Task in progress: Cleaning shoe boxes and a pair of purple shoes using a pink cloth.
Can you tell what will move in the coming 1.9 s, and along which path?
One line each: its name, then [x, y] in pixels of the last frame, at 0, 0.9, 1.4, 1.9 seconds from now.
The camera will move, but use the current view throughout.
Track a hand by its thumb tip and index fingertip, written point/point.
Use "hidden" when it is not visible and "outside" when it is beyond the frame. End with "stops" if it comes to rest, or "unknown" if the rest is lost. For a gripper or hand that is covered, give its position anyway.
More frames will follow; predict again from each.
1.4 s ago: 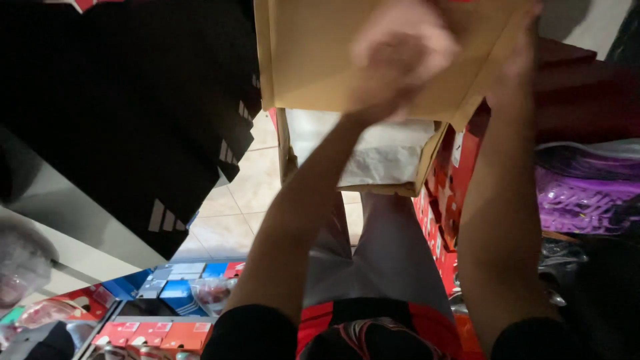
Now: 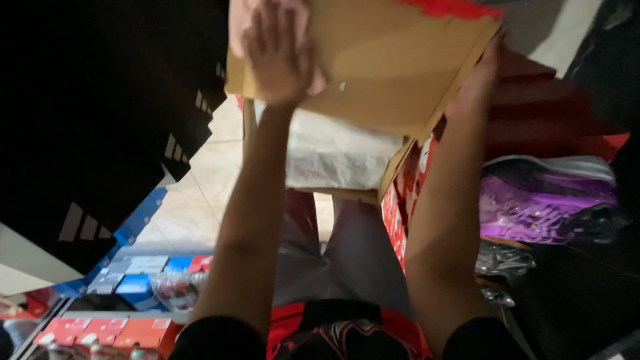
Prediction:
pink cloth: [272, 38] [400, 46] [311, 37] [304, 56]
left hand: [312, 45]/[293, 9] [412, 85]/[416, 57] [348, 64]/[340, 41] [335, 93]/[333, 57]
right hand: [504, 35]/[463, 18] [490, 48]/[469, 40] [474, 49]/[455, 50] [489, 37]/[460, 35]

